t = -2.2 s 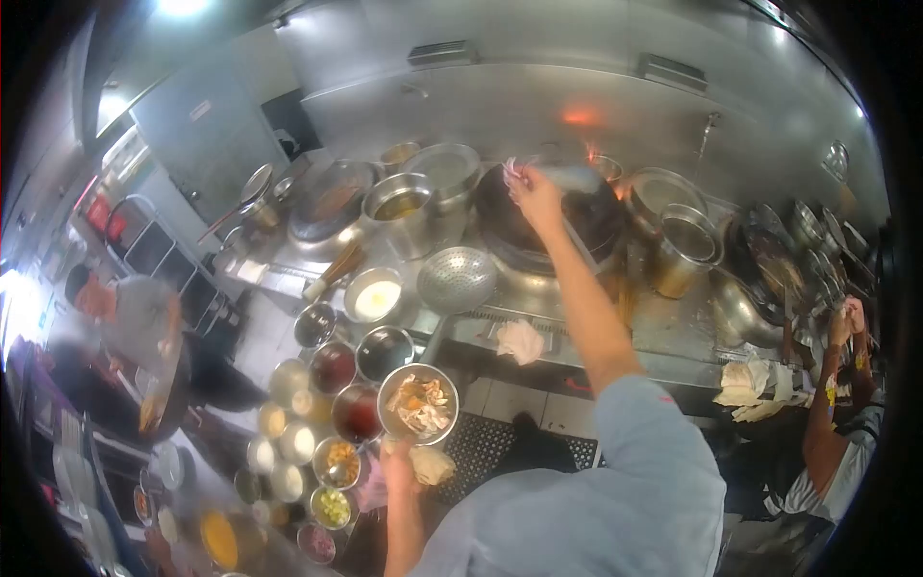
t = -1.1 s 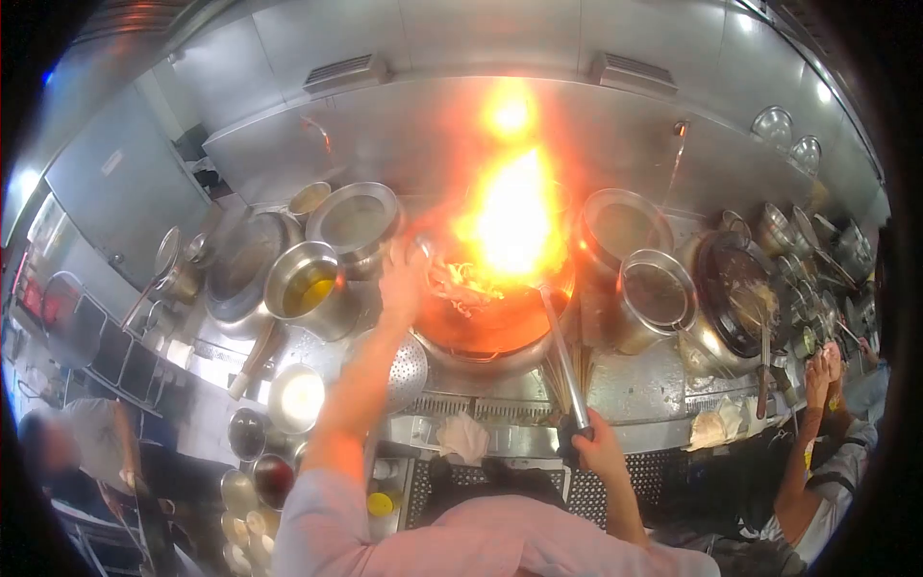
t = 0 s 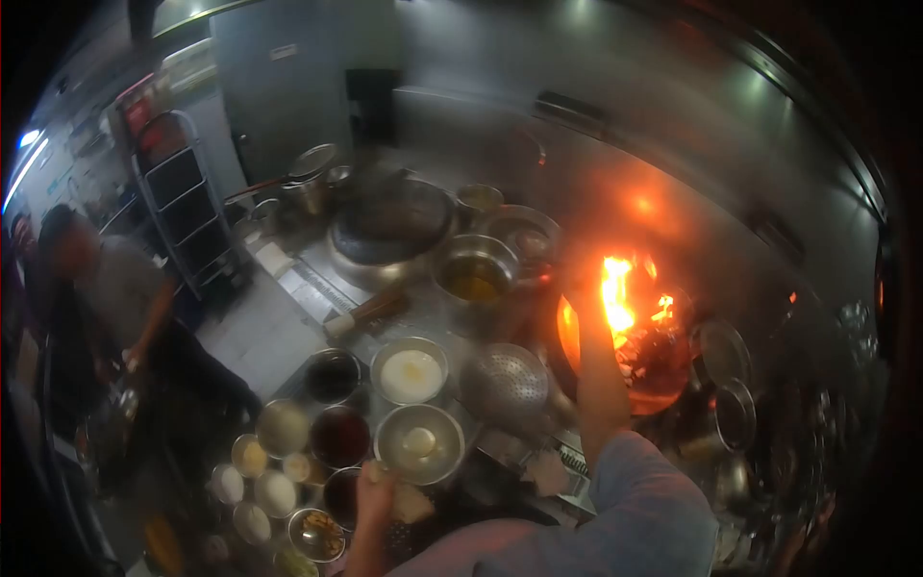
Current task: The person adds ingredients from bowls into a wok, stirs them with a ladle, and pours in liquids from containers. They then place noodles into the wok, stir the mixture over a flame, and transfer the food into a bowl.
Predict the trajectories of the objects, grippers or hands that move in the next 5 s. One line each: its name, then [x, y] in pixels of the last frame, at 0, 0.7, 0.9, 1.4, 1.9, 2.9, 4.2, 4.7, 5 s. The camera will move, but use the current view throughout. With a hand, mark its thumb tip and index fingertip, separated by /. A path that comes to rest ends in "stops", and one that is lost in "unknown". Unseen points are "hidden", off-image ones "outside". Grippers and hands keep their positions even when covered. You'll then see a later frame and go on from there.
small steel bowl: [420, 444] [515, 495] [470, 536] outside outside stops
long steel ladle: [664, 369] [679, 393] [677, 426] [666, 371] [638, 280] [656, 336] [475, 492] [485, 487] [540, 477]
beige cloth: [411, 503] [516, 554] outside outside outside outside [386, 570] [421, 574] [428, 560]
left hand: [398, 471]/[388, 464] [508, 528]/[498, 519] [477, 571]/[465, 559] outside outside [424, 557]/[428, 567] [377, 562]/[373, 560] [437, 568]/[438, 564] [433, 568]/[423, 558]
right hand: [579, 262]/[573, 259] [675, 434]/[680, 414] [662, 486]/[665, 463] [669, 377]/[664, 373] [624, 334]/[624, 323] [674, 356]/[660, 353] [548, 544]/[526, 524] [549, 551]/[527, 524] [603, 540]/[570, 525]

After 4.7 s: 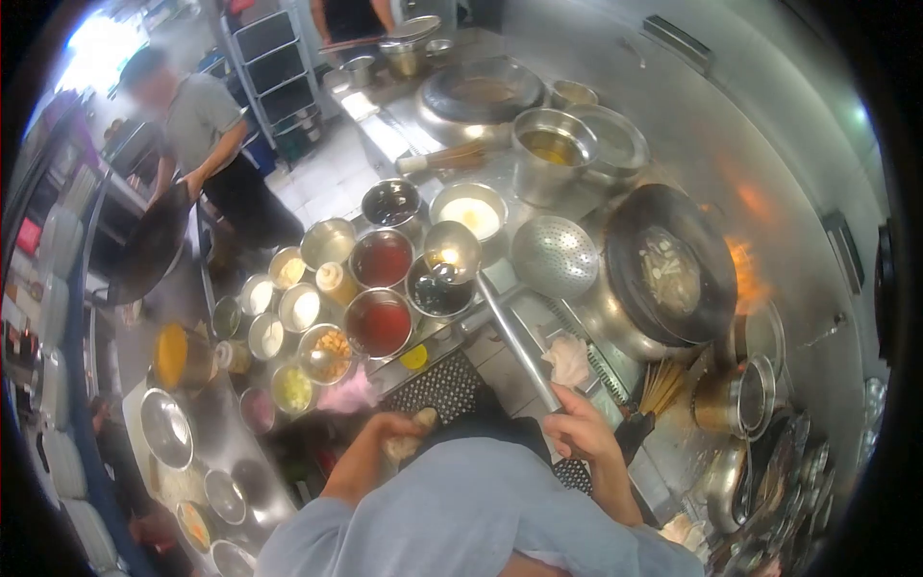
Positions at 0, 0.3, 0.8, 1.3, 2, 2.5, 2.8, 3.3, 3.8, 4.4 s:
long steel ladle: [508, 325] [567, 328] [683, 332] [393, 283] [361, 278] [360, 258] [307, 323] [294, 464] [289, 452] [285, 407]
beige cloth: [408, 436] [421, 424] [486, 372] [389, 325] [366, 308] [366, 268] [322, 373] [327, 498] [318, 480] [310, 440]
small metal seasoning spoon: hidden hidden hidden hidden hidden hidden hidden [265, 336] [271, 331] [293, 306]
left hand: [426, 432]/[429, 431] [422, 434]/[416, 422] [484, 365]/[489, 355] [399, 335]/[407, 296] [375, 299]/[374, 289] [370, 262]/[377, 254] [324, 381]/[323, 349] [326, 500]/[317, 480] [318, 480]/[309, 466] [310, 440]/[303, 422]
right hand: [548, 425]/[536, 387] [607, 435]/[580, 402] [653, 369]/[672, 353] [449, 303]/[450, 298] [420, 201]/[422, 206] [430, 202]/[426, 199] [397, 201]/[402, 191] [262, 327]/[264, 323] [268, 309]/[273, 312] [287, 284]/[294, 285]

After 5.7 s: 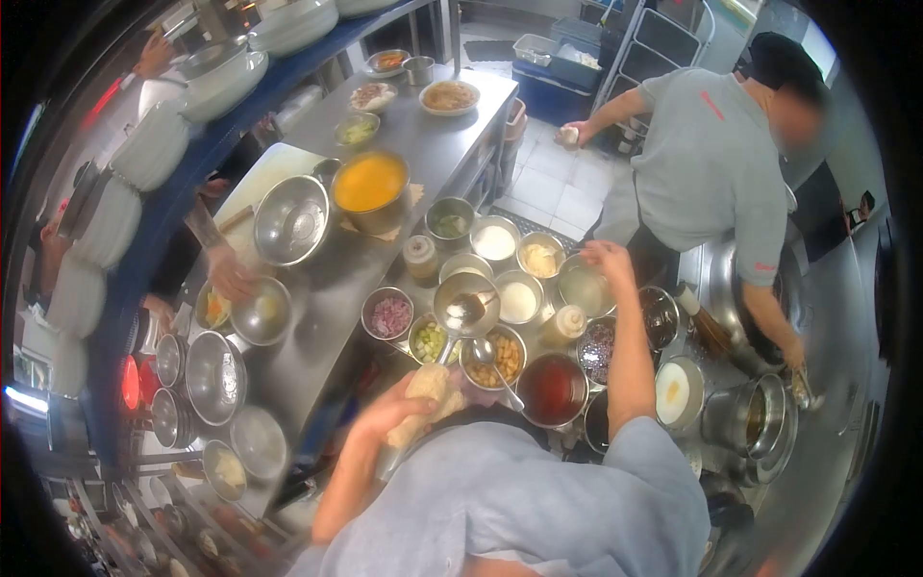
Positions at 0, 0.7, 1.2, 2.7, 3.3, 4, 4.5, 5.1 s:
long steel ladle: [446, 353] [366, 395] [332, 382] [382, 396] [402, 366] [427, 354] [420, 344] [524, 360]
beige cloth: [424, 400] [368, 444] [346, 427] [371, 443] [386, 412] [412, 398] [403, 386] [510, 377]
squeeze bottle of amber liquid: [565, 326] [565, 326] hidden [567, 326] [535, 269] [546, 239] [570, 305] hidden
left hand: [434, 407]/[438, 374] [372, 448]/[369, 415] [349, 428]/[342, 403] [370, 449]/[381, 416] [393, 423]/[397, 387] [413, 409]/[421, 371] [409, 396]/[423, 364] [518, 388]/[528, 352]
right hand: [596, 243]/[588, 245] [420, 280]/[437, 231] [359, 279]/[342, 279] [552, 341]/[586, 307] [503, 305]/[495, 279] [521, 278]/[508, 255] [552, 331]/[573, 294] [432, 469]/[427, 435]

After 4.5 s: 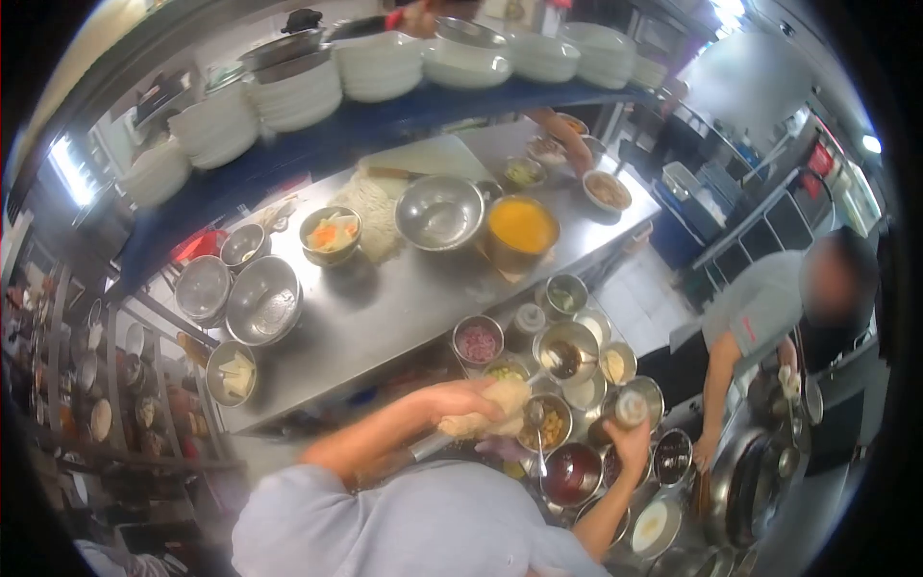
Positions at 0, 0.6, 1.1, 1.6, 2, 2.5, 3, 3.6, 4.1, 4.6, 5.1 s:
long steel ladle: [529, 381] [597, 441] outside outside outside outside outside outside outside outside outside
beige cloth: [493, 407] [581, 450] outside outside outside outside outside outside outside [450, 540] [371, 417]
squeeze bottle of amber liquid: [630, 413] hidden hidden hidden hidden hidden hidden hidden hidden [606, 432] [606, 432]
left hand: [502, 418]/[514, 398] [581, 453]/[596, 431] outside outside outside outside outside outside outside [464, 538]/[464, 522] [380, 412]/[360, 376]
right hand: [607, 425]/[636, 405] [492, 485]/[500, 456] outside outside outside outside outside outside outside outside [468, 533]/[480, 513]

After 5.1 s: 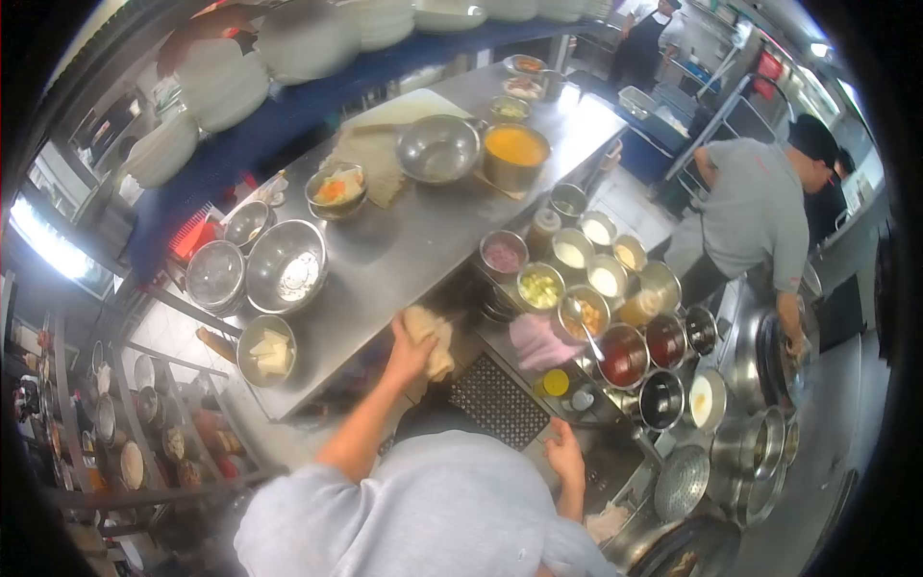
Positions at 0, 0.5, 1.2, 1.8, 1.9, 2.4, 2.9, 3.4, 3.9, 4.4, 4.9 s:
beige cloth: [430, 340] [444, 235] stops
dried noodle block: [369, 159] [369, 159] [371, 168] [361, 150] [371, 159] [573, 334] [689, 490] [766, 528] [776, 524] [788, 521] outside
steel bowl of carrots and cabbage: [336, 189] [336, 189] [356, 219] stops
left hand: [433, 338]/[402, 311] [424, 230]/[403, 213] [368, 257]/[363, 254] [299, 246]/[328, 250] [295, 223]/[331, 224] [492, 266]/[517, 281] [676, 427]/[676, 422] [768, 493]/[773, 486] [780, 494]/[786, 491] [792, 497]/[797, 495] [693, 566]/outside
right hand: [549, 442]/[553, 419] [508, 348]/[507, 328] [378, 181]/[384, 187] [389, 167]/[390, 165] [423, 187]/[421, 181] [589, 418]/[599, 402] outside outside outside outside outside

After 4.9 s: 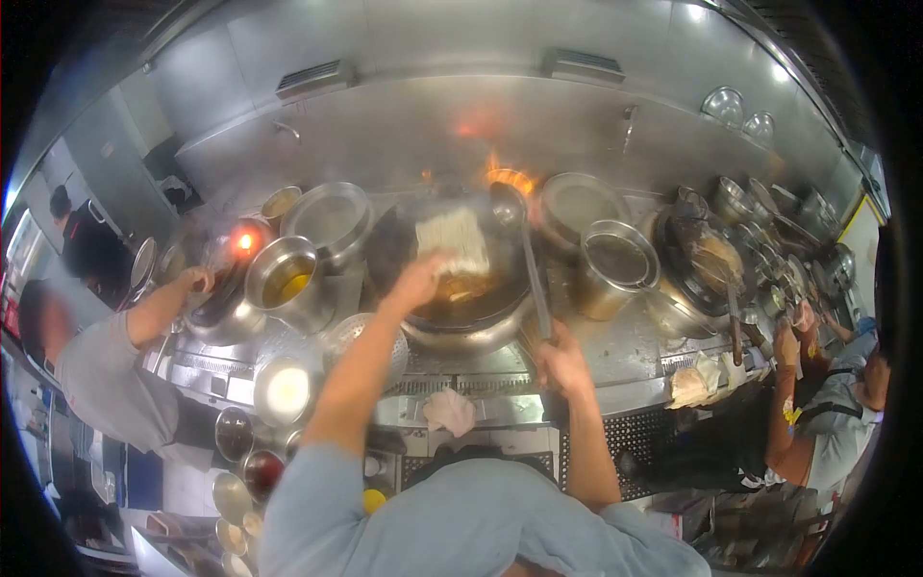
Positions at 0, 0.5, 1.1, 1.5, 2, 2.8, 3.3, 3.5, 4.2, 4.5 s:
long steel ladle: [534, 274] [503, 295] [496, 299] [500, 306] [501, 298] [497, 354] [497, 354] [497, 354] [505, 316] [496, 287]
dried noodle block: [453, 242] [458, 273] [458, 285] [458, 272] [453, 280] stops
left hand: [431, 276]/[451, 257] [444, 306]/[468, 301] [438, 315]/[460, 302] [468, 308]/[470, 289] [447, 477]/[449, 467] outside outside outside outside [429, 570]/[427, 568]
right hand: [539, 350]/[538, 323] [535, 360]/[531, 321] [537, 364]/[531, 325] [540, 375]/[540, 336] [523, 363]/[522, 322] unknown

